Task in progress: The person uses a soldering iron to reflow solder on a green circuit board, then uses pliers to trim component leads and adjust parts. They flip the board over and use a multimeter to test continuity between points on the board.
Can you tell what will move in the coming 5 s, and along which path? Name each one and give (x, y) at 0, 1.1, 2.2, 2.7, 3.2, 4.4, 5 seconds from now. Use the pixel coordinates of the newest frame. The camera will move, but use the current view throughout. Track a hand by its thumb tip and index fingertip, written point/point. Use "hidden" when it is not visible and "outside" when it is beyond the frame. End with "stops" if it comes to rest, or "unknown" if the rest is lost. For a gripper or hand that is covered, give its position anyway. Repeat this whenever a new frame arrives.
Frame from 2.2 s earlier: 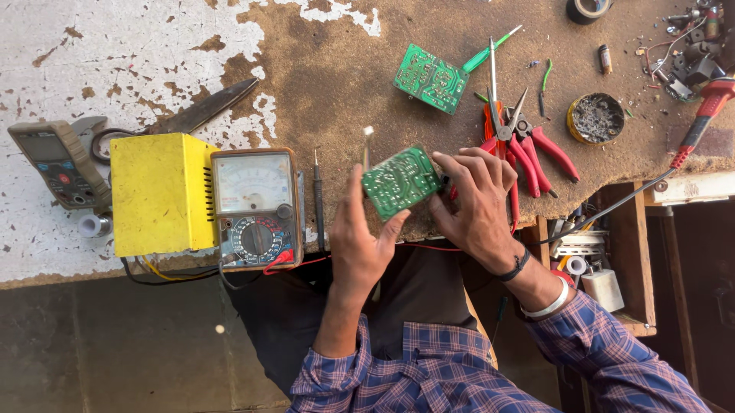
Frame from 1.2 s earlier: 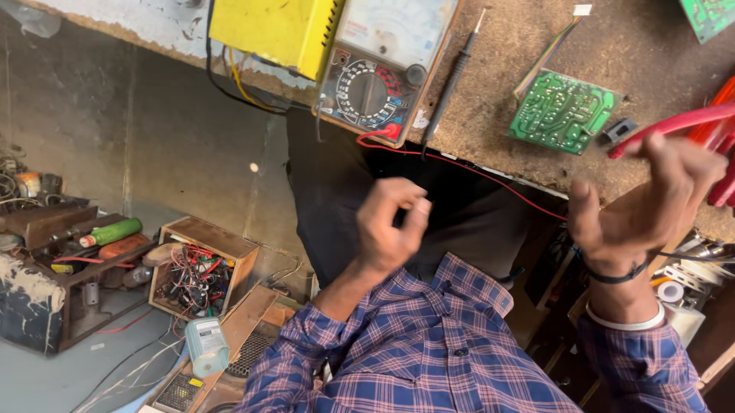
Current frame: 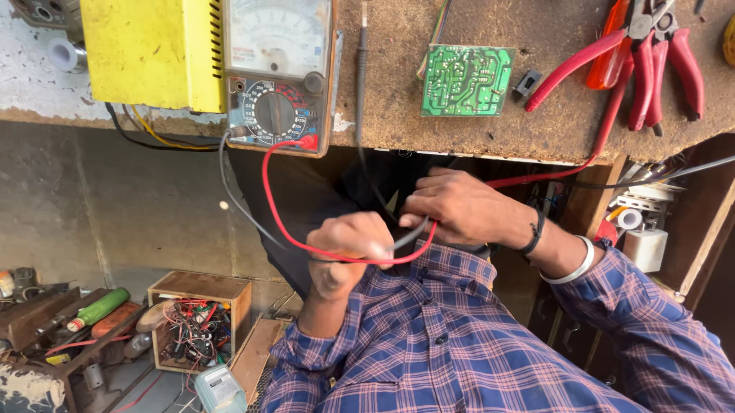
black multimeter probe: (361, 78) (436, 144) (350, 225) (353, 160) (393, 152) (381, 156) (384, 159)
red multimeter probe: (616, 103) (528, 142) (540, 180) (583, 179) (542, 153) (517, 165) (517, 164)
left hand: (350, 280)/(388, 246) (429, 299)/(391, 247) (371, 174)/(373, 152) (391, 133)/(387, 95) (447, 134)/(438, 113) (431, 126)/(430, 114) (430, 128)/(430, 116)
right hand: (407, 231)/(419, 218) (451, 228)/(448, 203) (591, 259)/(567, 215) (611, 153)/(541, 114) (520, 125)/(536, 109) (471, 142)/(477, 119) (471, 142)/(474, 122)

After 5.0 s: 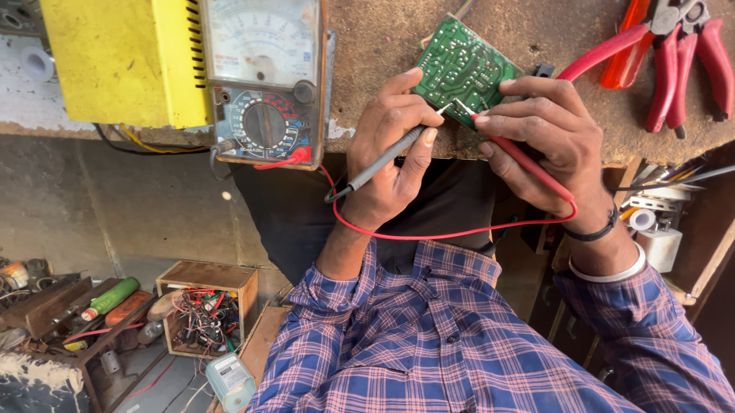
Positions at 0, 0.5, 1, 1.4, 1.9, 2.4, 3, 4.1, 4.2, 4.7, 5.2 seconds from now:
right hand: (478, 142)/(482, 122) (483, 139)/(489, 120) (481, 139)/(490, 120) (485, 135)/(493, 119) (485, 132)/(495, 116) stops

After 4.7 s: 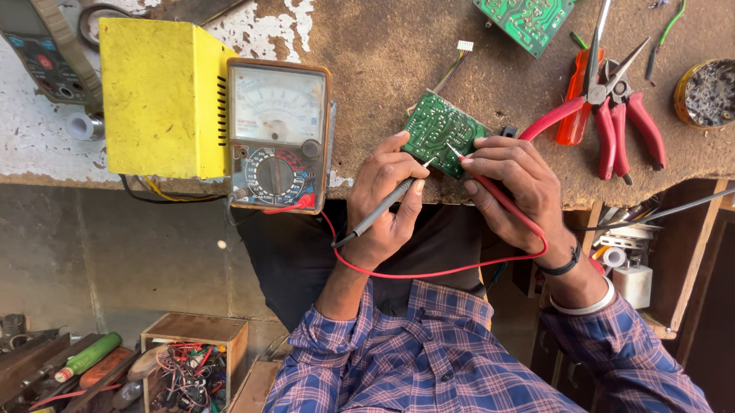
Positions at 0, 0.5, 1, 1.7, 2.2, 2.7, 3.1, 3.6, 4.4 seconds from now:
red multimeter probe: (502, 200) (503, 198) (504, 199) (503, 196) (500, 192) (505, 189) (501, 190) (528, 205) (523, 205)
right hand: (467, 182)/(470, 164) (466, 179)/(471, 163) (469, 177)/(473, 161) (466, 177)/(472, 160) (465, 174)/(471, 156) (472, 167)/(479, 150) (466, 170)/(474, 151) (493, 179)/(497, 168) (486, 179)/(488, 168)

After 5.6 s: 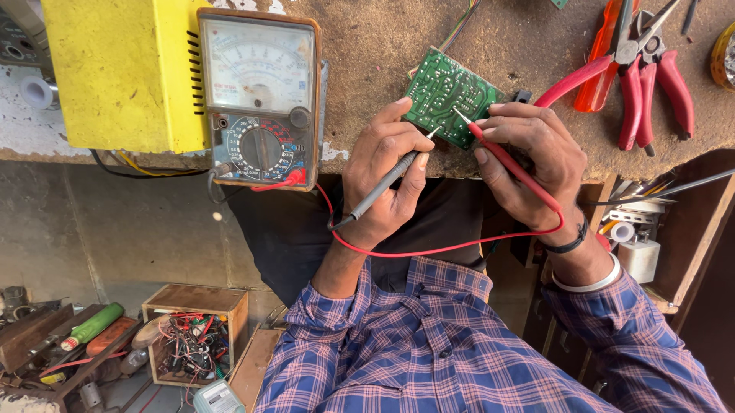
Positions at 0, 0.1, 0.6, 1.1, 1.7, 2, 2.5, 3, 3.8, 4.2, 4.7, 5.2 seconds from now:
red multimeter probe: (513, 168) (513, 166) (516, 163) (512, 167) (509, 162) (504, 163) (504, 163) (491, 161) (496, 143) (495, 140) (490, 141) (510, 122)
right hand: (475, 145)/(489, 133) (474, 145)/(489, 133) (478, 140)/(493, 130) (473, 147)/(489, 135) (484, 149)/(488, 130) (484, 153)/(479, 130) (481, 155)/(478, 133) (471, 162)/(473, 142) (482, 153)/(481, 116) (482, 149)/(480, 115) (478, 151)/(476, 117) (459, 159)/(487, 121)

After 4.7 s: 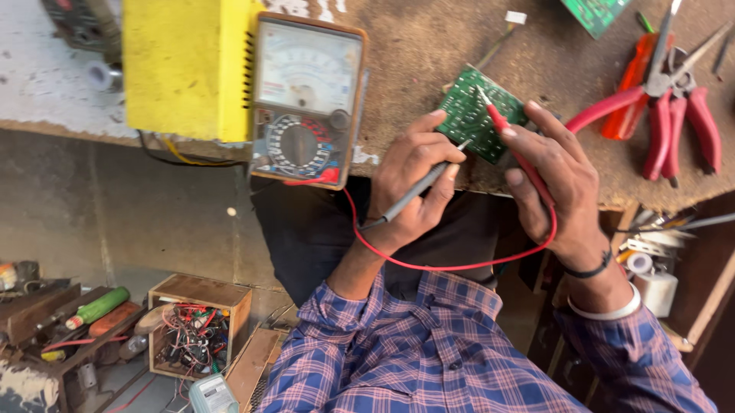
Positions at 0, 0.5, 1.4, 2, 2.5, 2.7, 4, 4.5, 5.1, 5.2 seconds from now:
green circuit board with white connector: (481, 114) (478, 121) (484, 145) stops
black multimeter probe: (415, 192) (417, 195) (396, 183) (397, 183) (399, 182) (400, 183) (403, 184) stops
red multimeter probe: (520, 157) (541, 141) (548, 145) (535, 158) stops
left hand: (456, 165)/(455, 154) (457, 174)/(453, 161) (439, 170)/(440, 153) (441, 173)/(441, 156) (442, 171)/(442, 155) (443, 171)/(443, 155) (444, 171)/(444, 155) stops
right hand: (508, 166)/(509, 134) (487, 173)/(521, 138) (506, 175)/(528, 148) (488, 179)/(513, 160) (493, 177)/(510, 164) stops

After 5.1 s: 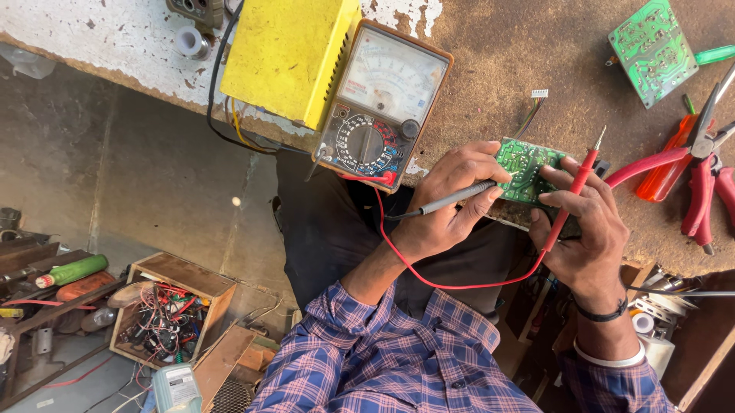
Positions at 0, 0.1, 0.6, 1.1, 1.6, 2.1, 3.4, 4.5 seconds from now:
red multimeter probe: (572, 197) (571, 197) (581, 199) (589, 206) (573, 222) (572, 224) stops
right hand: (532, 210)/(551, 198) (531, 209)/(551, 197) (539, 209)/(561, 192) (623, 246)/(583, 180) (554, 209)/(557, 198) (555, 216)/(555, 197) stops

